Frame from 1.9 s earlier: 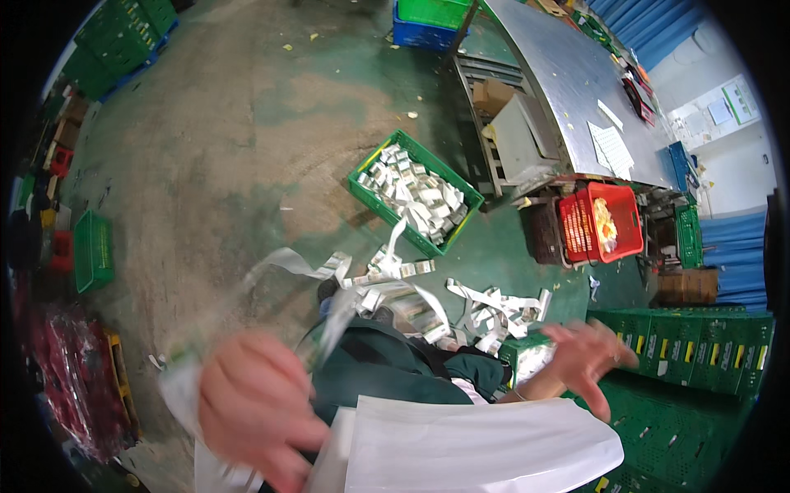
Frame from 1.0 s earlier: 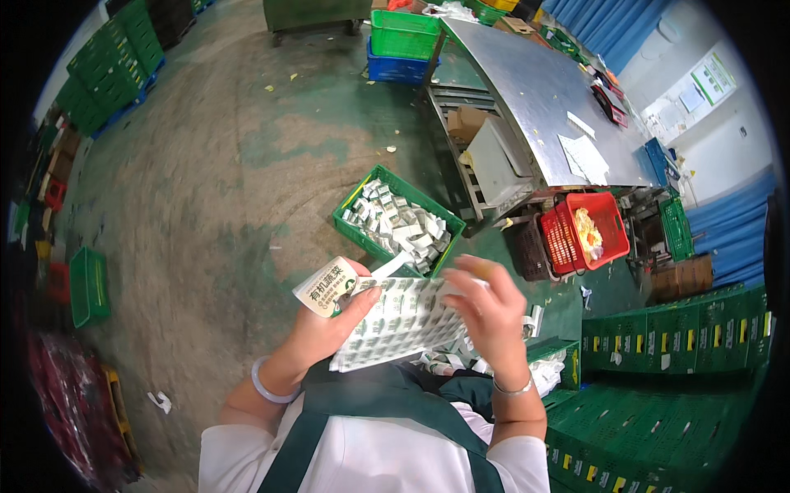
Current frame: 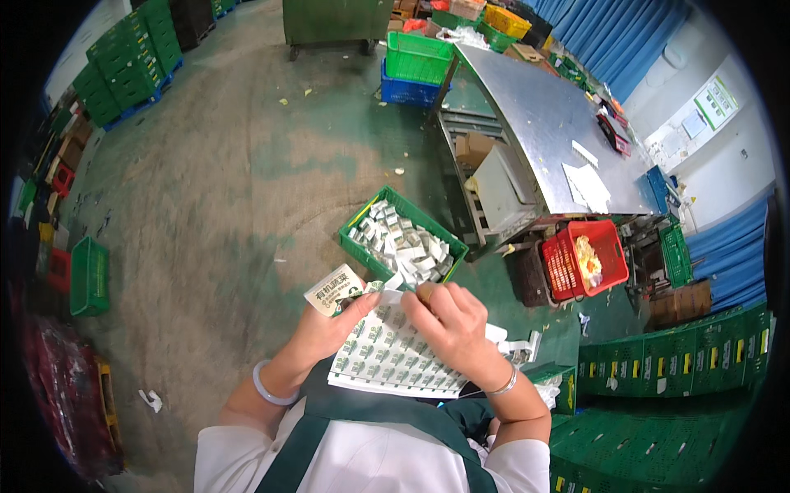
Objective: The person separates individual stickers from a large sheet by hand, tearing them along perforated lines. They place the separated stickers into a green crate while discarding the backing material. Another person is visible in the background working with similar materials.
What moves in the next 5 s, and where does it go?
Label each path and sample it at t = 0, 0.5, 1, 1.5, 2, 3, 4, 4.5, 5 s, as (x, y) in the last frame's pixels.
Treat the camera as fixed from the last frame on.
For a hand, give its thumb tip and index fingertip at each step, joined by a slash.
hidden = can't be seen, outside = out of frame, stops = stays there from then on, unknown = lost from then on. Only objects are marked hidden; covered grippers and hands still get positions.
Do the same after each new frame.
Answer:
white sheet of small green stickers: (395, 351) (390, 350) (451, 400) (473, 463) stops
long strip of printed vegetable labels: (334, 290) (345, 303) (292, 369) (361, 308) (366, 287) (353, 288) (362, 295) (364, 304) (358, 283)
left hand: (376, 297)/(370, 295) (382, 315)/(374, 300) (370, 409)/(377, 402) (311, 262)/(380, 253) (382, 301)/(390, 285) (363, 289)/(376, 284) (358, 290)/(369, 287) (358, 297)/(370, 291) (369, 303)/(363, 278)
right hand: (420, 312)/(410, 296) (407, 312)/(408, 300) (537, 273)/(524, 283) (437, 307)/(442, 317) (385, 291)/(403, 288) (382, 297)/(388, 298) (378, 295)/(390, 289) (399, 279)/(400, 280) (380, 291)/(394, 283)

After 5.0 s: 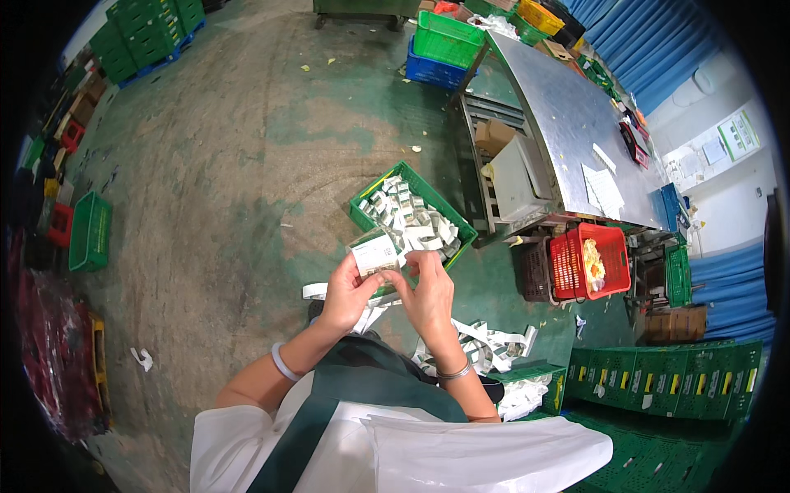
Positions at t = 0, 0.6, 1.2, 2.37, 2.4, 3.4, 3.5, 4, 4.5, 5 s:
white sheet of small green stickers: (488, 455) (488, 455) (488, 455) (435, 276) (432, 277) (402, 294) (396, 293) (383, 300) (385, 306) (475, 320)
long strip of printed vegetable labels: (375, 254) (375, 259) (415, 254) (300, 241) (303, 239) (285, 246) (285, 245) (291, 244) (289, 243) (258, 364)
left hand: (384, 276)/(381, 249) (380, 264)/(390, 255) (431, 302)/(446, 299) (361, 250)/(357, 231) (360, 242)/(354, 229) (338, 244)/(329, 243) (333, 242)/(324, 242) (342, 246)/(331, 246) (341, 249)/(332, 247) (342, 390)/(346, 382)
right hand: (398, 265)/(413, 258) (403, 259)/(412, 245) (432, 220)/(430, 229) (528, 256)/(535, 249) (528, 253)/(536, 246) (496, 273)/(499, 288) (490, 274)/(494, 288) (468, 287)/(469, 280) (461, 278)/(468, 265) (588, 220)/(581, 219)

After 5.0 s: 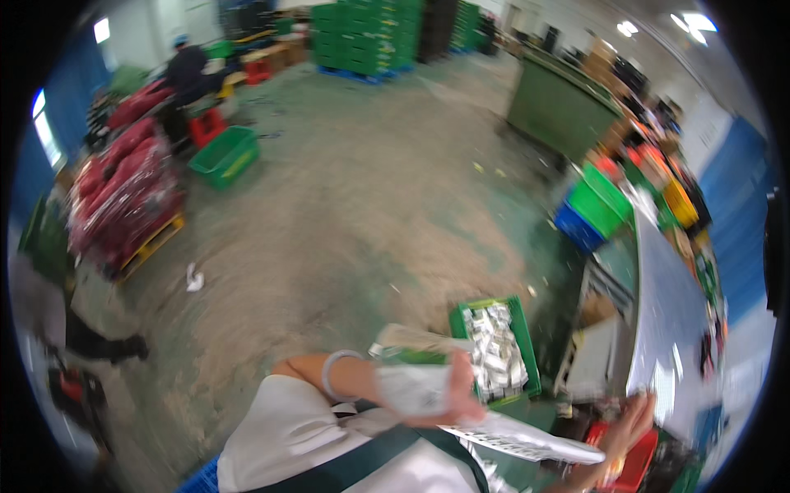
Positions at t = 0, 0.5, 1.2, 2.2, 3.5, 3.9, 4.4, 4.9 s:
white sheet of small green stickers: (518, 441) outside stops
long strip of printed vegetable labels: (413, 373) (493, 348) (478, 375) (479, 383) (548, 392) (531, 399) (533, 419) outside
left hand: (462, 419)/(473, 414) (494, 302)/(520, 302) (495, 391)/(516, 382) (486, 388)/(492, 383) (535, 410)/(539, 408) (532, 409)/(532, 399) (532, 434)/(536, 418) outside
right hand: (641, 395)/(636, 394) (577, 390)/(567, 402) (528, 391)/(537, 395) (497, 418)/(499, 418) (568, 383)/(567, 387) (551, 400)/(554, 400) (549, 414)/(548, 418) outside

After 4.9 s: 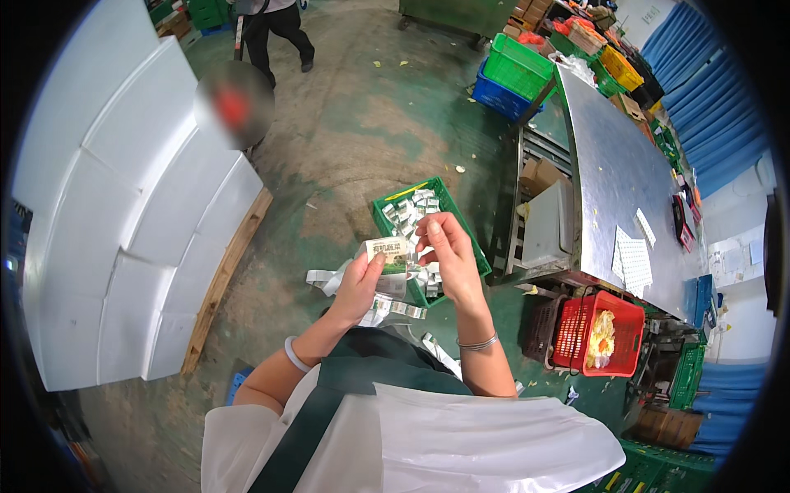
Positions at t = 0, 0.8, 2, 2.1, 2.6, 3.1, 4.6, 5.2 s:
white sheet of small green stickers: (494, 444) (494, 444) (185, 225) (168, 238) (163, 224) (262, 179) (310, 253) (167, 298)
long strip of printed vegetable labels: (389, 255) (424, 248) (125, 203) (115, 210) (120, 199) (207, 138) (310, 180) (154, 126)
left hand: (380, 256)/(393, 253) (425, 330)/(434, 337) (140, 193)/(141, 198) (127, 200)/(129, 204) (129, 201)/(133, 192) (225, 143)/(224, 137) (321, 197)/(324, 197) (114, 170)/(119, 167)
right hand: (432, 221)/(421, 228) (456, 199)/(455, 208) (246, 230)/(251, 213) (238, 221)/(241, 210) (237, 219)/(241, 210) (330, 185)/(346, 173) (322, 214)/(326, 210) (331, 253)/(325, 251)

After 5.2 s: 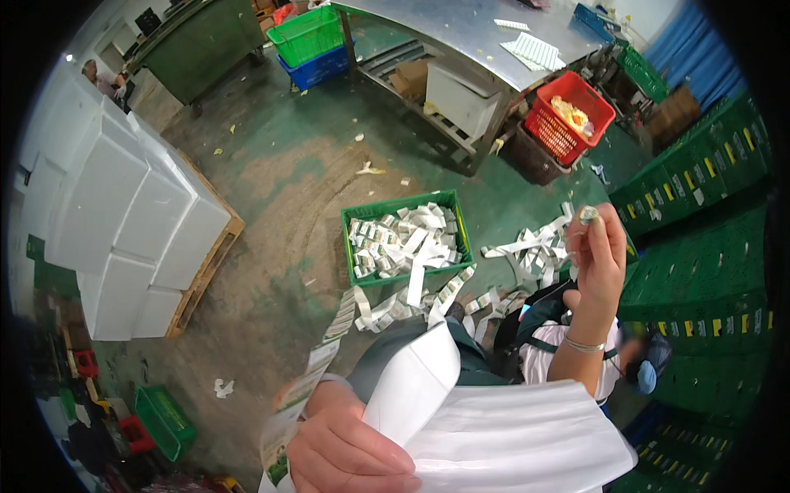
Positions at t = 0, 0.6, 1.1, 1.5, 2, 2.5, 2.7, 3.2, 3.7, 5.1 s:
white sheet of small green stickers: (512, 441) (534, 455) (534, 455) (534, 455) (534, 455) (534, 455) (534, 455) (534, 455) (534, 455) (520, 457)
long strip of printed vegetable labels: (286, 425) (378, 267) (404, 302) (416, 318) (435, 308) (397, 227) (365, 252) (400, 269) (385, 290) outside
left hand: outside (378, 260)/(414, 237) (434, 317)/(438, 298) (434, 331)/(447, 316) (411, 334)/(419, 325) (390, 289)/(402, 288) (369, 276)/(392, 272) (402, 296)/(413, 289) (394, 302)/(391, 284) outside
right hand: (595, 215)/(582, 223) (415, 273)/(424, 267) (440, 287)/(448, 278) (423, 306)/(428, 285) (446, 311)/(457, 316) (422, 181)/(420, 182) (402, 261)/(409, 245) (416, 243)/(421, 238) (398, 291)/(407, 279) outside

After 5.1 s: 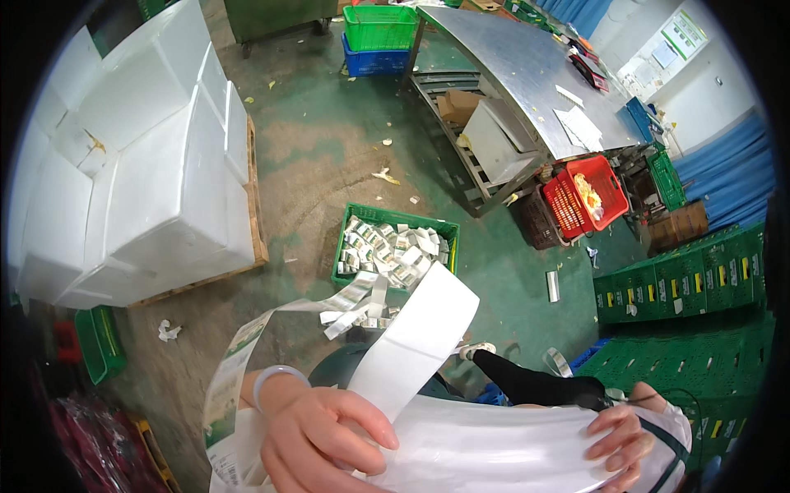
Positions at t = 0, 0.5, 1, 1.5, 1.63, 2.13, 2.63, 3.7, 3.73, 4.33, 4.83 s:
white sheet of small green stickers: (500, 446) (460, 329) (446, 316) (434, 330) (433, 332) (424, 337) (472, 487) stops
long strip of printed vegetable labels: (232, 401) (351, 273) (331, 286) (332, 281) (336, 284) (340, 292) (277, 465) (398, 336) (399, 335) (429, 298) (435, 310)
left hand: outside (409, 287)/(406, 276) (389, 293)/(382, 286) (381, 291)/(373, 287) (388, 292)/(379, 288) (391, 303)/(383, 298) outside (430, 352)/(451, 334) (432, 352)/(452, 332) (419, 323)/(428, 300) (413, 336)/(424, 323)
right hand: outside/(608, 483) (563, 318)/(565, 324) (535, 314)/(545, 312) (542, 320)/(551, 306) (519, 334)/(513, 322) (497, 347)/(508, 340) (662, 373)/(645, 371) (438, 344)/(439, 328) (435, 346)/(436, 331) (467, 298)/(474, 295) (450, 329)/(449, 316)

